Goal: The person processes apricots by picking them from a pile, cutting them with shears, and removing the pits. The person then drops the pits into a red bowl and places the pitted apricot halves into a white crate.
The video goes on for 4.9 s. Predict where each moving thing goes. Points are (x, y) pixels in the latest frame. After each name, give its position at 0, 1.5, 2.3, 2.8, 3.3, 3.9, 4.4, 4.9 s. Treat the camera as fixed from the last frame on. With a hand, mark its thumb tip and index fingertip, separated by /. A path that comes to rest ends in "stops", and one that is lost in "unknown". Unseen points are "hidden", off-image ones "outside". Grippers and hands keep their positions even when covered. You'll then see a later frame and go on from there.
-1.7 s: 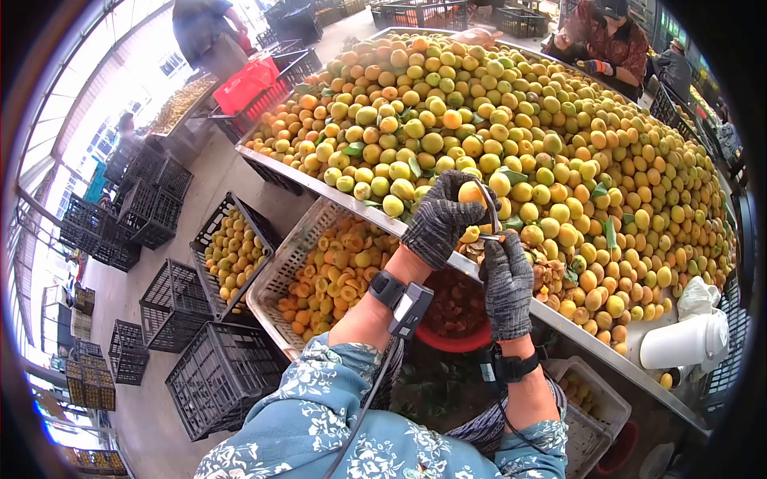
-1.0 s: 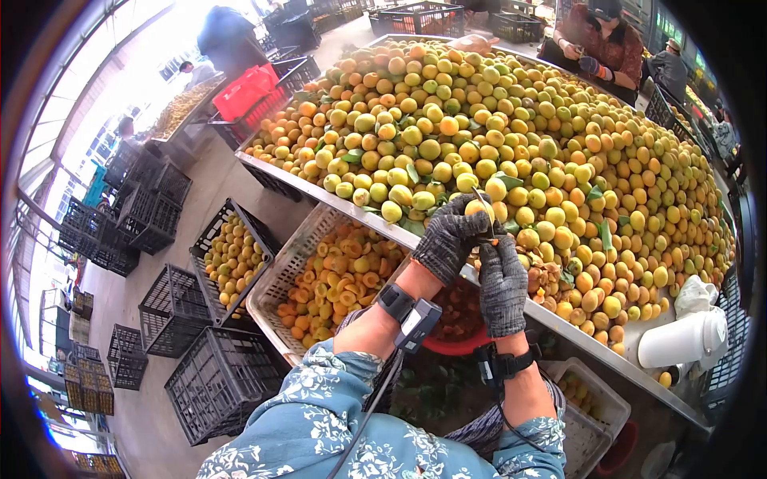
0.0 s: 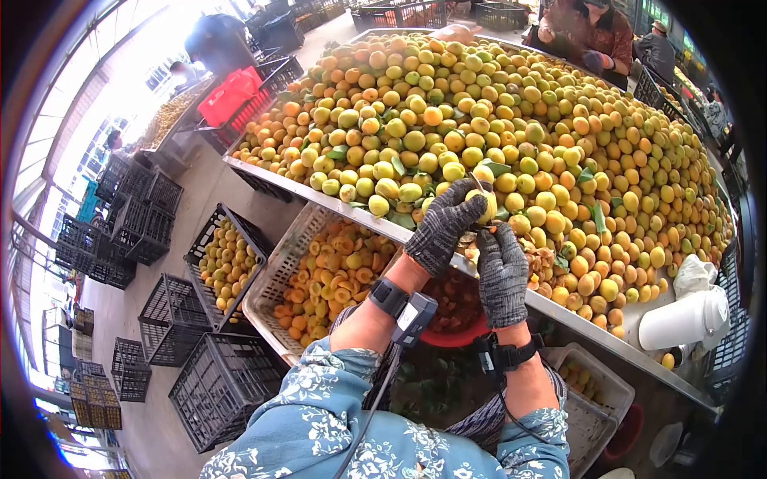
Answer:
curved knife with red handle: (493, 220) (490, 231) (479, 231) (484, 226) (476, 227) (477, 228) (529, 215) (542, 218)
yellow-orange apricot: (482, 205) (470, 193) (475, 209) (473, 202) (473, 204) (478, 201) (485, 209) (500, 237)
left hand: (481, 198)/(491, 191) (464, 182)/(470, 181) (467, 187)/(480, 192) (467, 181)/(479, 186) (464, 183)/(484, 190) (461, 186)/(474, 187) (473, 192)/(489, 194) (511, 240)/(519, 217)
right hand: (484, 234)/(484, 230) (485, 241)/(481, 237) (480, 241)/(489, 228) (480, 239)/(485, 228) (476, 243)/(483, 226) (473, 239)/(472, 231) (511, 225)/(517, 216) (523, 228)/(519, 222)

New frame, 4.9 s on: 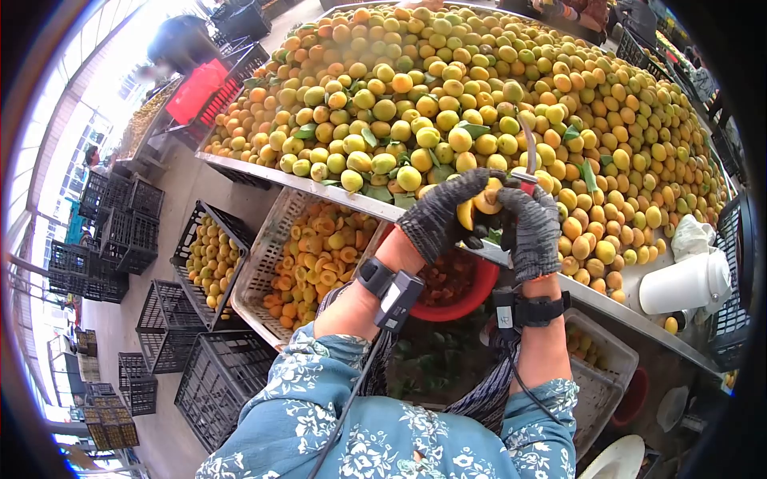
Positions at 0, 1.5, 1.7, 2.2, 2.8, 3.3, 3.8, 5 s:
curved knife with red handle: (527, 177) (596, 180) (587, 183) (597, 172) (499, 178) (514, 175) (566, 176) (495, 181)
yellow-orange apricot: (482, 201) (511, 228) (510, 229) (492, 202) (478, 192) (496, 190) (312, 228) hidden
left hand: (494, 204)/(502, 178) (521, 251)/(528, 226) (520, 241)/(524, 217) (512, 222)/(502, 193) (478, 199)/(472, 179) (491, 206)/(483, 189) (331, 205)/(317, 174) (433, 169)/(422, 137)
right hand: (506, 189)/(502, 183) (571, 166)/(566, 183) (569, 167)/(562, 188) (568, 167)/(566, 172) (482, 195)/(480, 180) (501, 192)/(513, 182) (548, 188)/(552, 186) (494, 189)/(494, 190)

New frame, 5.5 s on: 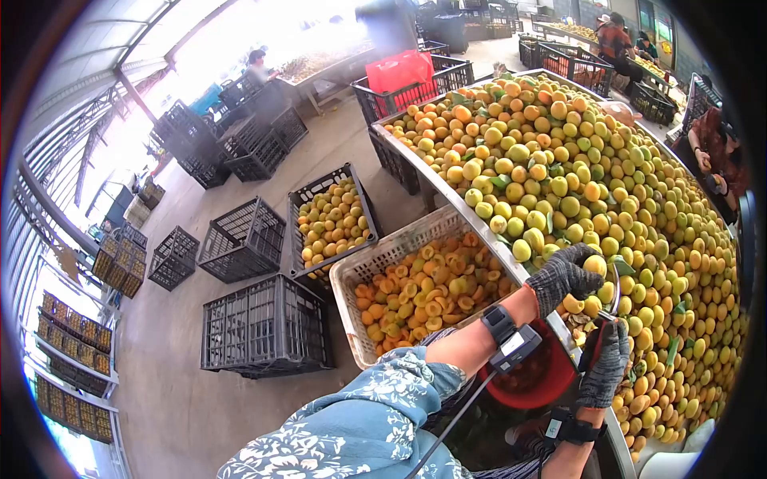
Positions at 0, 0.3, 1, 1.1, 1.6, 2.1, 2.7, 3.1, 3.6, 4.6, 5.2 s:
yellow-green apricot: (594, 267) (596, 275) (604, 280) (604, 281) (609, 288) (607, 292) (607, 282) (618, 297) (619, 298) stops
left hand: (602, 277)/(600, 256) (605, 286)/(607, 262) (602, 296)/(615, 265) (605, 296)/(616, 266) (611, 303)/(621, 280) (616, 298)/(619, 275) (616, 280)/(616, 278) (625, 298)/(628, 280) (630, 306)/(627, 290) (620, 290)/(624, 292) (623, 296)/(627, 295)
right hand: (611, 321)/(603, 321) (614, 323)/(606, 319) (614, 330)/(603, 330) (611, 331)/(602, 330) (597, 330)/(601, 318) (604, 322)/(598, 315) (604, 325)/(605, 314) (605, 330)/(608, 320) stops

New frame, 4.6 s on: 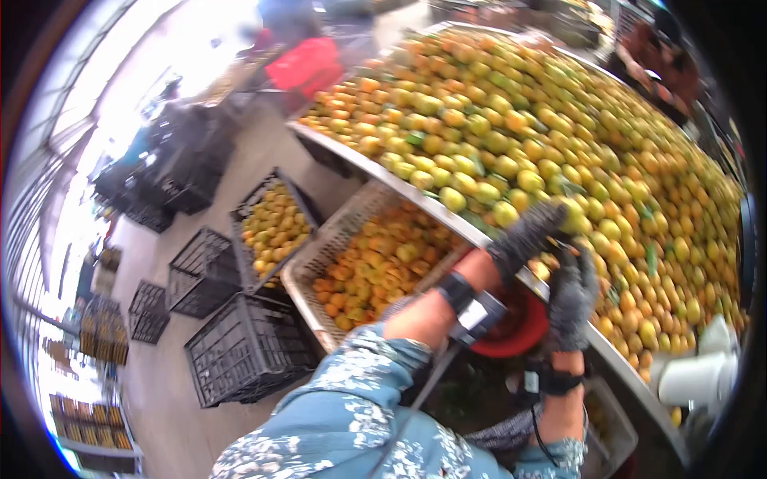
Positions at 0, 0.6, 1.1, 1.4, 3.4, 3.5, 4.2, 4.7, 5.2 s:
curved knife with red handle: (566, 244) (570, 247) (567, 246) (572, 249) (571, 247) (559, 248) (559, 246) (547, 243) (600, 242)
yellow-green apricot: (568, 217) (570, 221) (566, 219) (565, 222) (566, 228) (552, 206) (562, 225) (547, 225) (570, 250)
left hand: (563, 209)/(570, 210) (568, 214)/(574, 212) (563, 222)/(566, 211) (569, 215)/(573, 216) (562, 211)/(567, 206) (547, 185)/(557, 195) (557, 203)/(569, 210) (550, 199)/(557, 203) (576, 221)/(580, 242)
right hand: (565, 254)/(563, 241) (566, 255)/(559, 252) (565, 256)/(560, 254) (571, 257)/(565, 249) (562, 257)/(564, 245) (558, 261)/(563, 249) (557, 254)/(562, 242) (541, 257)/(550, 238) (584, 254)/(591, 240)

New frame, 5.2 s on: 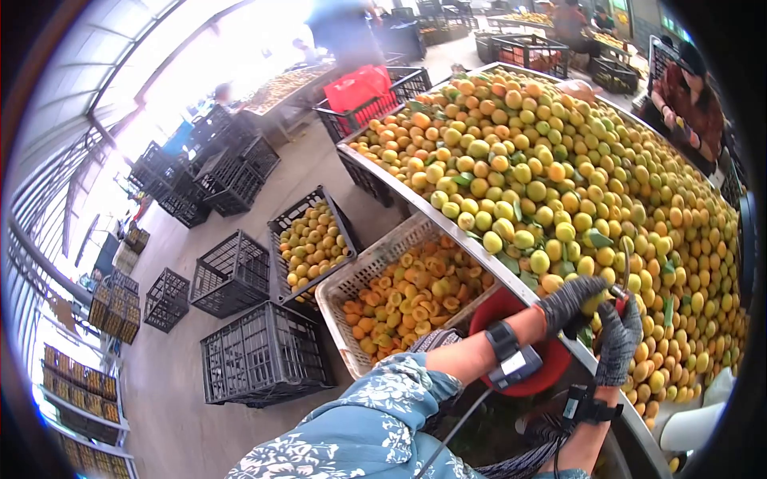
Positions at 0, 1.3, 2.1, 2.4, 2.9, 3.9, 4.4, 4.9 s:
curved knife with red handle: (622, 293) (647, 306) (691, 331) (691, 334) (674, 332) (656, 320) (679, 328) (685, 331)
yellow-green apricot: (594, 299) (600, 314) (603, 335) (602, 345) (604, 343) (599, 333) (598, 337) (601, 328)
left hand: (603, 273)/(604, 292) (600, 325)/(612, 300) (606, 335)/(616, 333) (603, 350)/(611, 341) (601, 367)/(614, 359) (603, 358)/(614, 337) (608, 344)/(612, 346) (595, 352)/(615, 348)
right hand: (606, 303)/(614, 291) (625, 321)/(621, 296) (684, 319)/(673, 312) (678, 315)/(670, 309) (652, 312)/(654, 308) (637, 300)/(641, 298) (660, 313)/(657, 303) (674, 311)/(671, 307)

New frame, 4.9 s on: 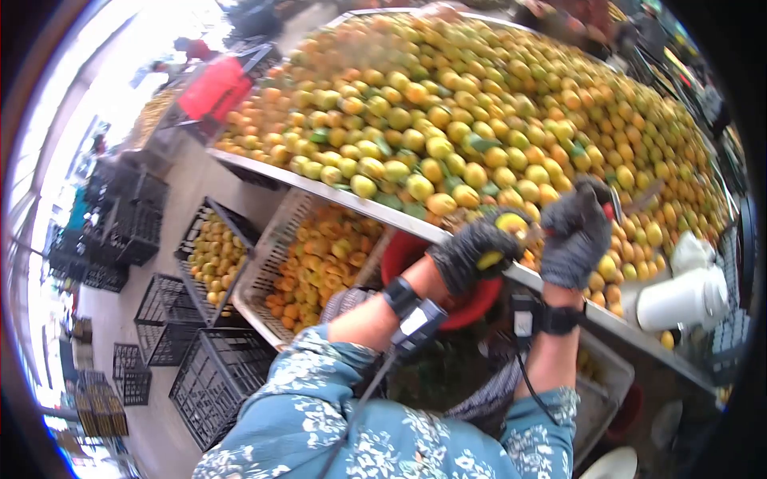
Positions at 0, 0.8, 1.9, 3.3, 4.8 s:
curved knife with red handle: (615, 208) (613, 219) (599, 202) (596, 215) (597, 198)
yellow-green apricot: (505, 234) (514, 248) (500, 248) (509, 245) (505, 255)
left hand: (508, 262)/(530, 250) (517, 281)/(531, 272) (503, 279)/(516, 267) (521, 269)/(531, 253) (520, 270)/(526, 233)
right hand: (589, 190)/(584, 186) (567, 199)/(575, 187) (569, 189)/(560, 183) (547, 195)/(557, 187) (573, 188)/(560, 184)

